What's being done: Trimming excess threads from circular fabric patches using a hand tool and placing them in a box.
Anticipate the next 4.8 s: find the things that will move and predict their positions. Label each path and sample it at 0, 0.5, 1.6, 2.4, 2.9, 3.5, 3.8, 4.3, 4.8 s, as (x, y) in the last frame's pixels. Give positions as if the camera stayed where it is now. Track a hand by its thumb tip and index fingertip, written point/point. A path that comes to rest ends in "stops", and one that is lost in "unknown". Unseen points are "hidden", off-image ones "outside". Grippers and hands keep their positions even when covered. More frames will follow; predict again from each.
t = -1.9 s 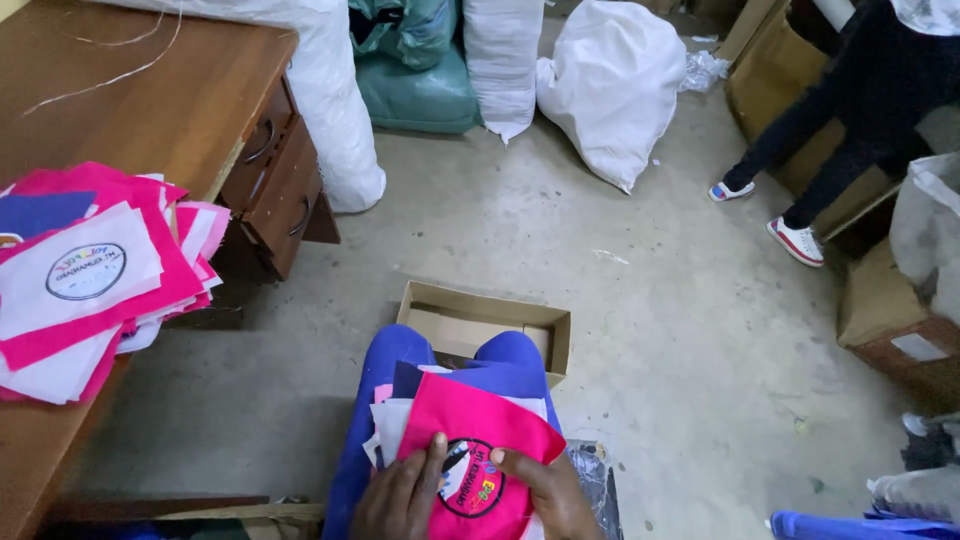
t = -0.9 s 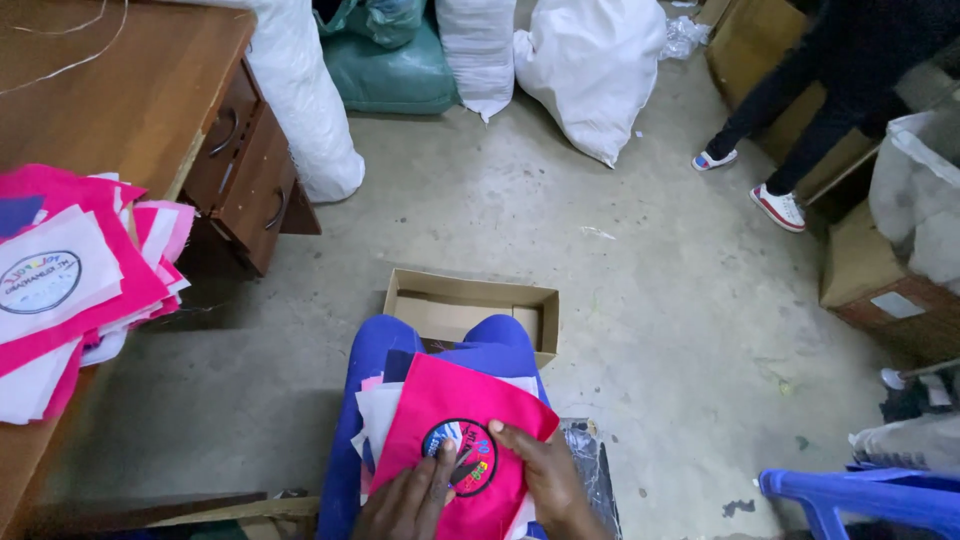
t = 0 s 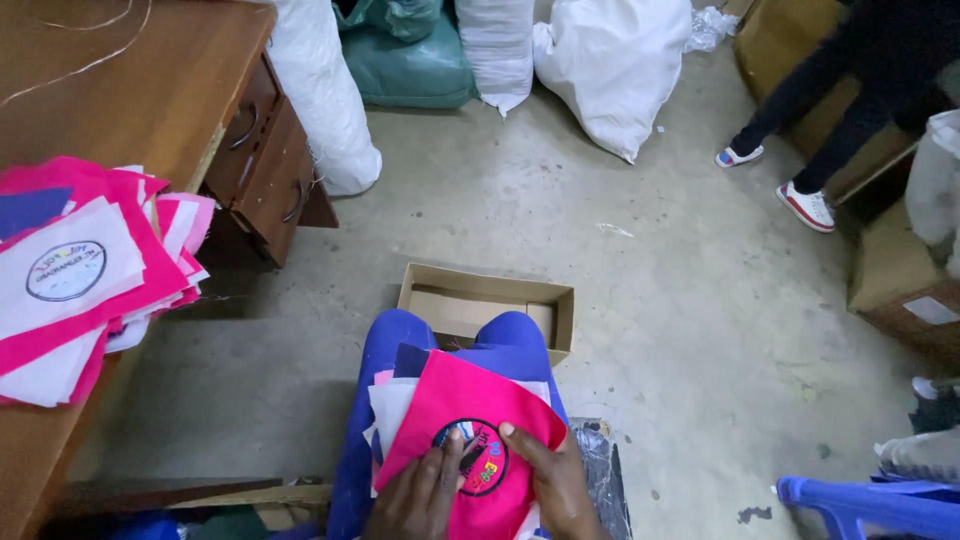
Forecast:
pink fabric piece with round embroidered patch: (468, 445) (467, 451) (471, 452) (468, 450) (482, 455) (478, 471) (476, 478) (474, 480) (480, 461)
small thread snips with purple handle: (466, 461) (465, 465) (457, 468) (461, 462) (458, 459) (448, 463) (450, 461) (449, 456) (438, 458)
left hand: (468, 479)/(457, 439) (464, 476)/(458, 446) (457, 478)/(448, 447) (470, 473)/(447, 442) (434, 456)/(451, 435) (441, 493)/(453, 441) (443, 485)/(458, 450) (439, 484)/(457, 443) (473, 510)/(444, 440)
right hand: (501, 422)/(502, 394) (497, 429)/(497, 404) (500, 429)/(501, 403) (494, 441)/(488, 416) (501, 436)/(492, 409) (494, 443)/(493, 408) (490, 451)/(486, 416) (488, 453)/(484, 420) (499, 439)/(492, 408)

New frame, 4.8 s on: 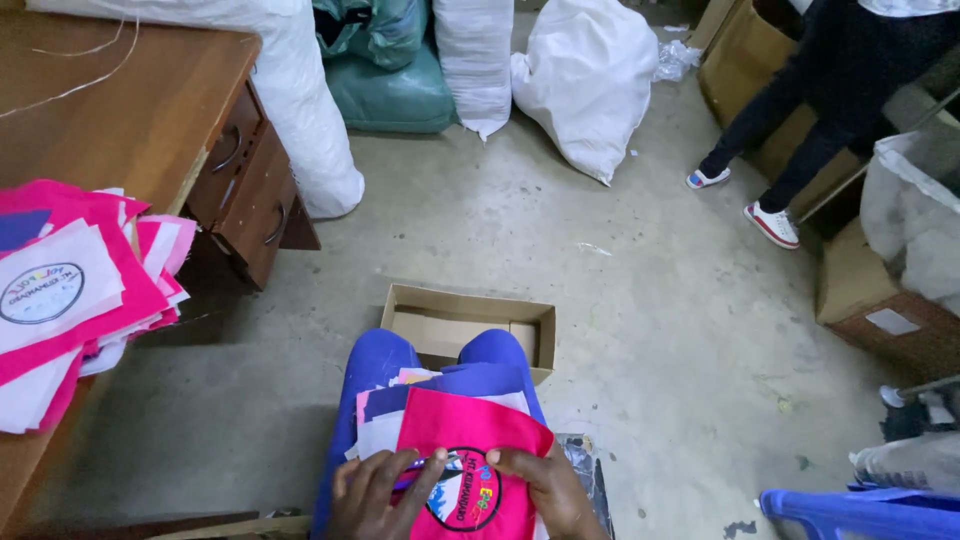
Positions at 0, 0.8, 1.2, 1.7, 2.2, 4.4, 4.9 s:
pink fabric piece with round embroidered patch: (466, 472) (469, 460) (452, 455) (461, 447) stops
small thread snips with purple handle: (426, 472) (430, 477) (431, 481) (449, 480) (457, 478) (449, 472) (413, 432)
left hand: (461, 524)/(431, 454) (456, 506)/(430, 460) (459, 477)/(433, 450) (457, 493)/(443, 459) (470, 490)/(458, 459) (469, 473)/(455, 454) (410, 446)/(425, 404)
right hand: (485, 449)/(479, 420) (495, 437)/(496, 411) (485, 452)/(479, 432) (502, 427)/(496, 409) (501, 432)/(512, 415) (515, 447)/(500, 423) (496, 427)/(503, 408)

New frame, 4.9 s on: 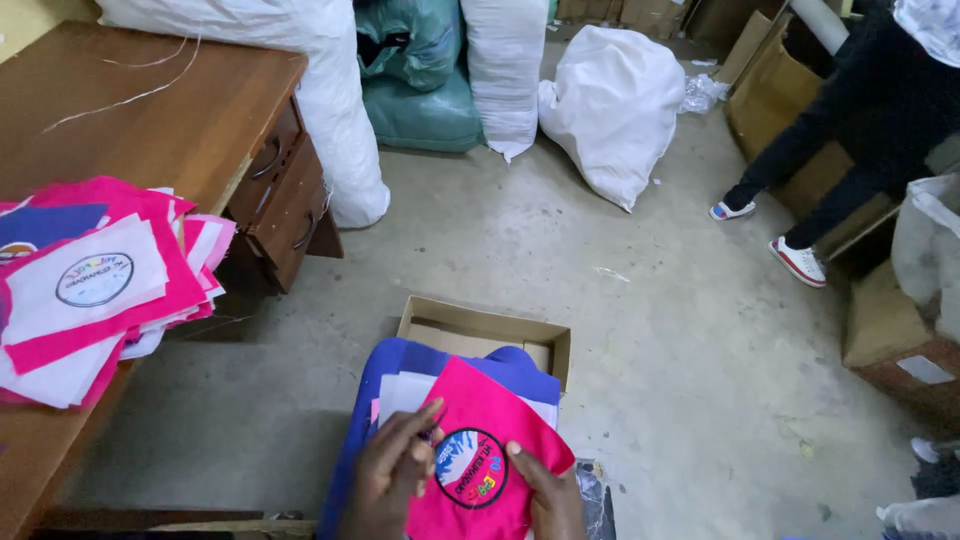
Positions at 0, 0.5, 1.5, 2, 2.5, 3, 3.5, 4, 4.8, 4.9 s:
small thread snips with purple handle: (427, 438) (334, 421) (431, 452) (459, 462) (462, 466) (463, 480) (455, 485) (455, 482) (458, 474) (460, 474)
left hand: (425, 451)/(441, 411) (364, 417)/(358, 391) (425, 460)/(437, 443) (466, 475)/(452, 439) (470, 483)/(455, 442) (465, 487)/(463, 457) (457, 492)/(458, 459) (450, 491)/(452, 459) (454, 481)/(456, 458) (455, 481)/(458, 458)
right hand: (509, 438)/(515, 421) (500, 429)/(500, 412) (505, 430)/(511, 417) (514, 424)/(509, 410) (515, 427)/(510, 418) (504, 433)/(503, 414) (497, 433)/(496, 418) (493, 435)/(491, 420) stops

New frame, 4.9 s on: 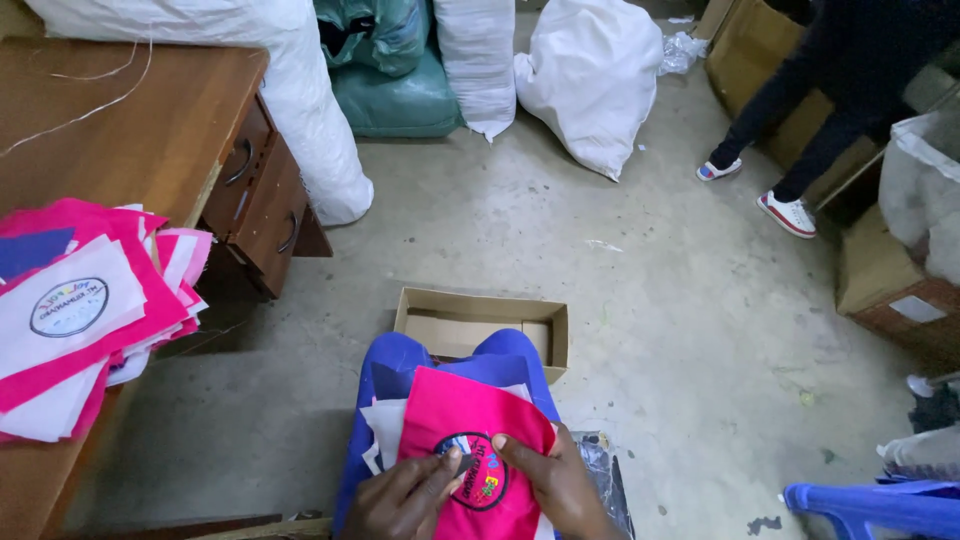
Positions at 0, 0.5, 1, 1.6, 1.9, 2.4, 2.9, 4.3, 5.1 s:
left hand: (455, 475)/(455, 453) (454, 487)/(455, 460) (458, 493)/(457, 459) (458, 499)/(454, 461) (462, 483)/(453, 455) (467, 476)/(457, 445) (469, 478)/(459, 447) (473, 476)/(460, 446) (462, 470)/(451, 444)

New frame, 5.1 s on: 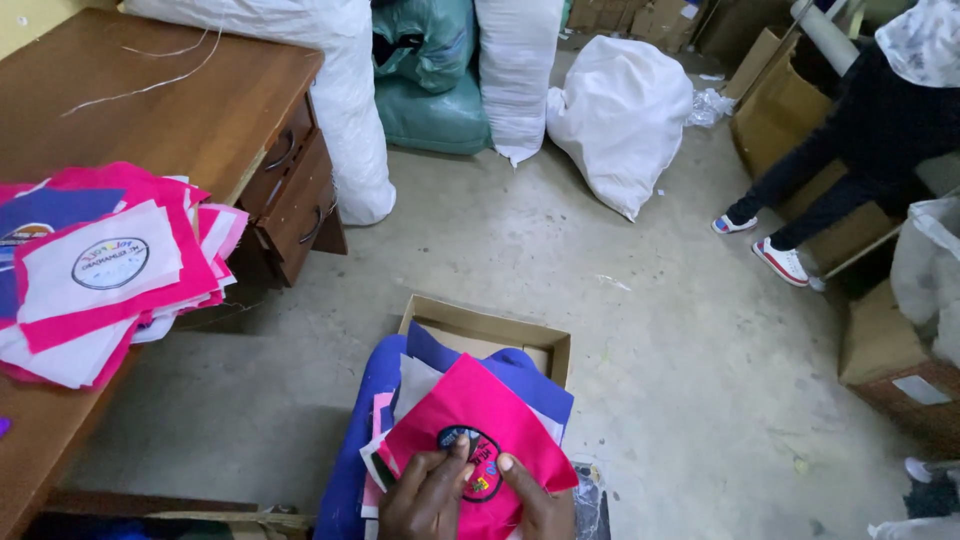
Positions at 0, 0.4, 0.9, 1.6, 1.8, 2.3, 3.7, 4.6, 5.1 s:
pink fabric piece with round embroidered patch: (473, 451) (476, 445) (458, 430) (475, 438) (474, 445) (480, 446) (476, 458) stops
small thread snips with purple handle: (466, 456) (374, 414) (375, 428) (377, 452) (448, 445) (446, 468) (451, 485) (473, 489) (474, 492)
left hand: (470, 472)/(464, 443) (392, 430)/(402, 395) (437, 429)/(465, 411) (392, 421)/(393, 384) (465, 463)/(455, 403) (450, 479)/(467, 448) (453, 494)/(463, 461) (472, 510)/(475, 466) (469, 515)/(477, 466)
right hand: (500, 453)/(508, 425) (510, 430)/(510, 416) (508, 417)/(493, 413) (515, 418)/(498, 404) (519, 413)/(506, 399) (509, 417)/(499, 410) (500, 423)/(488, 408) (502, 429)/(490, 422) (507, 428)/(497, 433)

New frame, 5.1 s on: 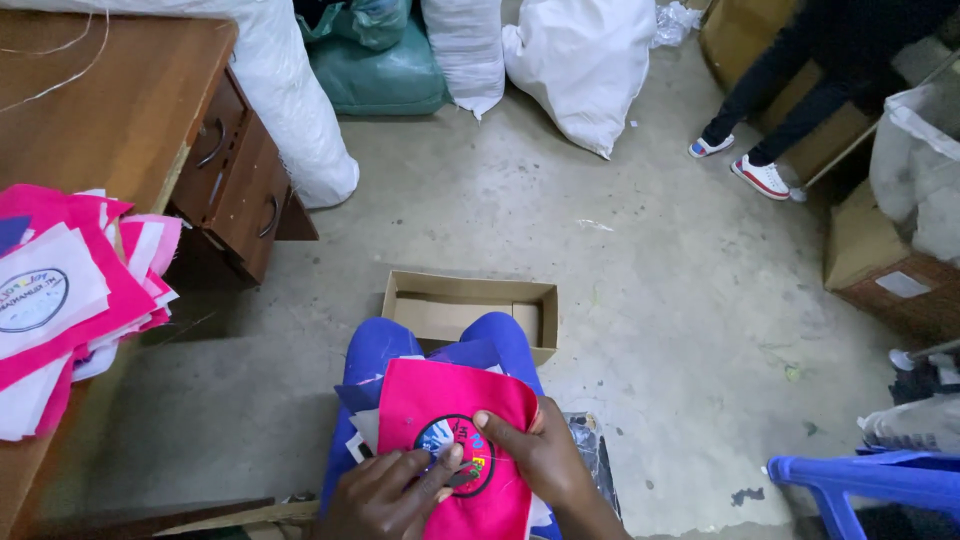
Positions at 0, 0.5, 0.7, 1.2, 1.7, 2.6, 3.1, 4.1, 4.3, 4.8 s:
small thread snips with purple handle: (454, 477) (452, 482) (453, 482) (447, 484) (454, 483) (457, 490) (462, 482) (459, 486) (463, 478) (458, 499)
left hand: (453, 498)/(452, 452) (444, 489)/(452, 456) (446, 488)/(457, 454) (449, 499)/(451, 454) (449, 488)/(456, 457) (451, 503)/(455, 465) (451, 487)/(456, 462) (460, 492)/(457, 457) (464, 482)/(455, 451) (457, 507)/(458, 471)
right hand: (475, 412)/(467, 418) (475, 414)/(470, 423) (474, 413)/(475, 429) (476, 412)/(473, 422) (470, 413)/(464, 417) (471, 411)/(463, 407) (474, 411)/(464, 412) (473, 412)/(463, 406) (475, 410)/(463, 407) (478, 406)/(464, 388)

